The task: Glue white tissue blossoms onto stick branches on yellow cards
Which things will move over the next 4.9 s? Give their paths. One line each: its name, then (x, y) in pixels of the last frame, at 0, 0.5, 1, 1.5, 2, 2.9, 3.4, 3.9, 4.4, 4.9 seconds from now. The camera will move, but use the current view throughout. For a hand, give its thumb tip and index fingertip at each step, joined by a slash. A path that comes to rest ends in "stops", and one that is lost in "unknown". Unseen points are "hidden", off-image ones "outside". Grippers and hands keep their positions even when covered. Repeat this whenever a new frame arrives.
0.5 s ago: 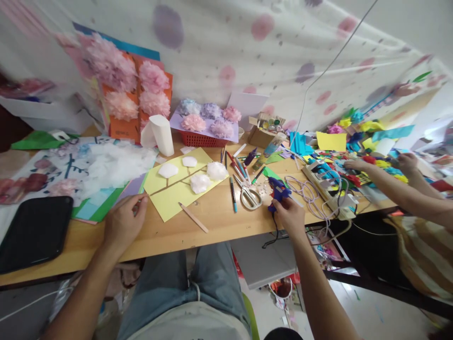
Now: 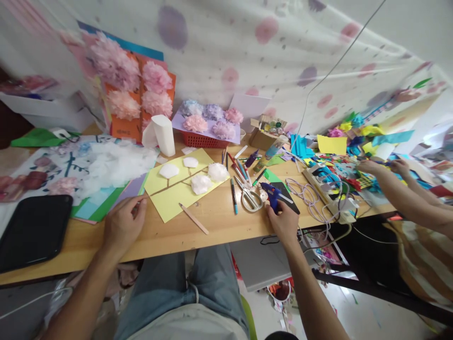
small white tissue piece: hidden hidden hidden hidden (152, 199) (194, 215) (197, 221) (195, 223) (197, 224) (194, 227)
left hand: (144, 202)/(146, 200) (125, 198)/(123, 200) (117, 186)/(117, 178) (109, 177)/(112, 178) (152, 197)/(155, 202) (192, 216)/(192, 219) (195, 219)/(194, 218) (195, 217)/(197, 218) (199, 219)/(198, 216) (194, 219)/(194, 221)
right hand: (268, 205)/(272, 202) (283, 213)/(294, 210) (213, 234)/(208, 232) (207, 230)/(202, 230) (195, 218)/(192, 216) (197, 220)/(198, 224) (198, 221)/(196, 223) (198, 221)/(197, 223) (199, 224)/(196, 224) (201, 229)/(195, 227)

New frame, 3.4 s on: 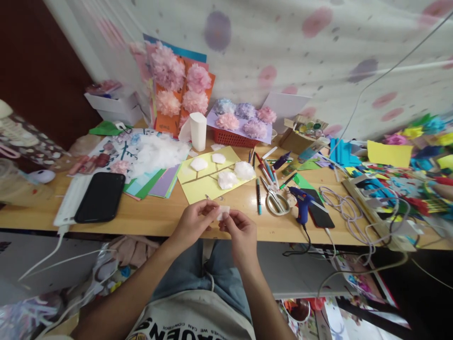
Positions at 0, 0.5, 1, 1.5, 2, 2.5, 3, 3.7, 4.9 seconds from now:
right hand: (224, 212)/(221, 215) (225, 213)/(222, 215) (224, 216)/(221, 215) (226, 221)/(221, 218) (227, 222)/(222, 221) (229, 219)/(229, 213) (222, 217)/(224, 214) (228, 220)/(222, 221) (233, 209)/(232, 205)

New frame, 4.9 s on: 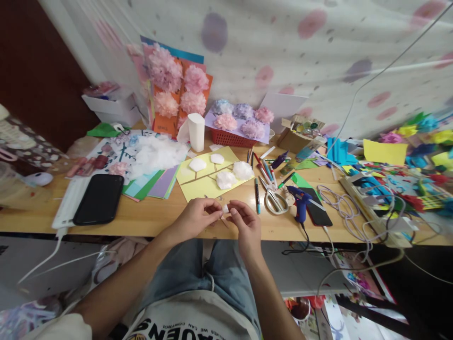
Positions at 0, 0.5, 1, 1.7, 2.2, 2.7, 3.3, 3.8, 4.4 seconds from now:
wooden craft stick: (224, 220) (224, 220) (224, 220) (218, 209) (216, 221) (245, 202) (238, 184) stops
small white tissue piece: (226, 209) (225, 206) (228, 199) (224, 180) stops
left hand: (225, 214)/(224, 216) (225, 208)/(225, 205) (228, 199)/(226, 196) (223, 181)/(224, 184) (220, 181)/(219, 184) (224, 180)/(225, 182) stops
right hand: (232, 208)/(231, 205) (226, 206)/(229, 203) (230, 199)/(233, 198) (219, 226)/(224, 214) (233, 244)/(223, 235) (265, 208)/(263, 207) (249, 192)/(243, 190) (247, 191)/(241, 189) (245, 191)/(240, 189)

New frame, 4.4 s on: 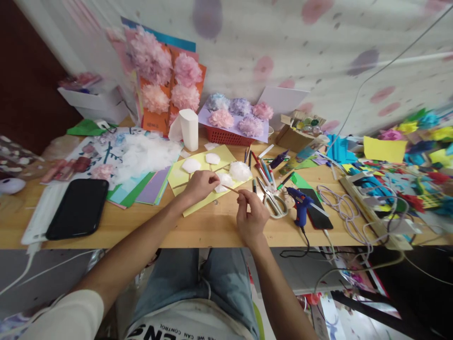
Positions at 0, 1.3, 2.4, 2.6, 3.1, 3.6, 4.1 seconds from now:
wooden craft stick: (232, 189) (238, 194) (200, 215) (200, 215) (208, 236) stops
small white tissue piece: hidden hidden hidden hidden (185, 175) (213, 213) (217, 221)
left hand: (218, 182)/(220, 184) (211, 172)/(212, 174) (180, 174)/(180, 173) (180, 175)/(181, 180) (185, 173)/(185, 175) (212, 204)/(215, 215) (221, 216)/(221, 214)
right hand: (243, 197)/(237, 195) (253, 202)/(246, 200) (213, 236)/(203, 226) (211, 235)/(201, 226) (216, 230)/(211, 221) (219, 210)/(218, 212) (227, 225)/(220, 224)

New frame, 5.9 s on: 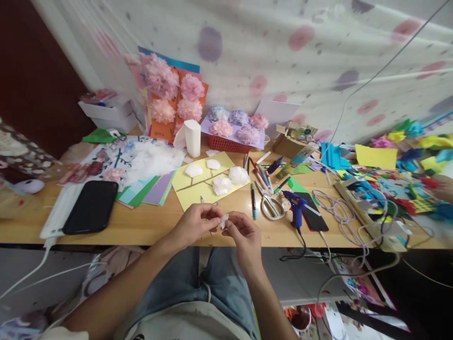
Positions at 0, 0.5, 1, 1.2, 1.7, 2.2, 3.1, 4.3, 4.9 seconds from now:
wooden craft stick: (207, 219) (207, 219) (207, 219) (207, 219) (207, 219) (207, 219) (210, 223) (233, 191) (231, 190)
small white tissue piece: (224, 221) (221, 223) (223, 222) (223, 220) (229, 212) (226, 212) (221, 182) stops
left hand: (227, 221)/(223, 220) (224, 221)/(222, 220) (225, 220)/(222, 211) (226, 218)/(228, 210) (232, 215)/(229, 217) (226, 215)/(224, 217) (219, 185)/(220, 187) stops
right hand: (227, 221)/(226, 219) (229, 226)/(223, 227) (230, 222)/(228, 221) (223, 222)/(226, 220) (230, 214)/(235, 213) (227, 214)/(230, 216) (214, 249)/(206, 240) (246, 208)/(241, 202) (243, 207)/(237, 200)

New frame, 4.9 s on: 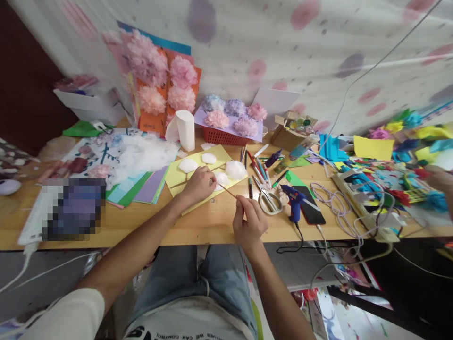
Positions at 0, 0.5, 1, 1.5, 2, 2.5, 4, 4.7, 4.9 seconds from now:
wooden craft stick: (228, 191) (227, 190) (227, 189) (227, 189) (230, 190) (220, 206) (201, 207) stops
small white tissue piece: hidden hidden hidden hidden hidden hidden hidden (158, 152) (204, 182)
left hand: (214, 181)/(215, 184) (214, 181)/(215, 184) (215, 181)/(215, 184) (213, 178)/(213, 183) (208, 176)/(210, 177) (179, 163)/(179, 171) (167, 165)/(167, 165) (161, 153)/(164, 152) (205, 184)/(206, 184)
right hand: (240, 205)/(235, 198) (239, 203)/(234, 197) (238, 201)/(233, 196) (238, 198)/(231, 194) (241, 197)/(235, 194) (232, 218)/(227, 213) (206, 228)/(205, 225) (208, 226)/(206, 223) (219, 214)/(219, 205)

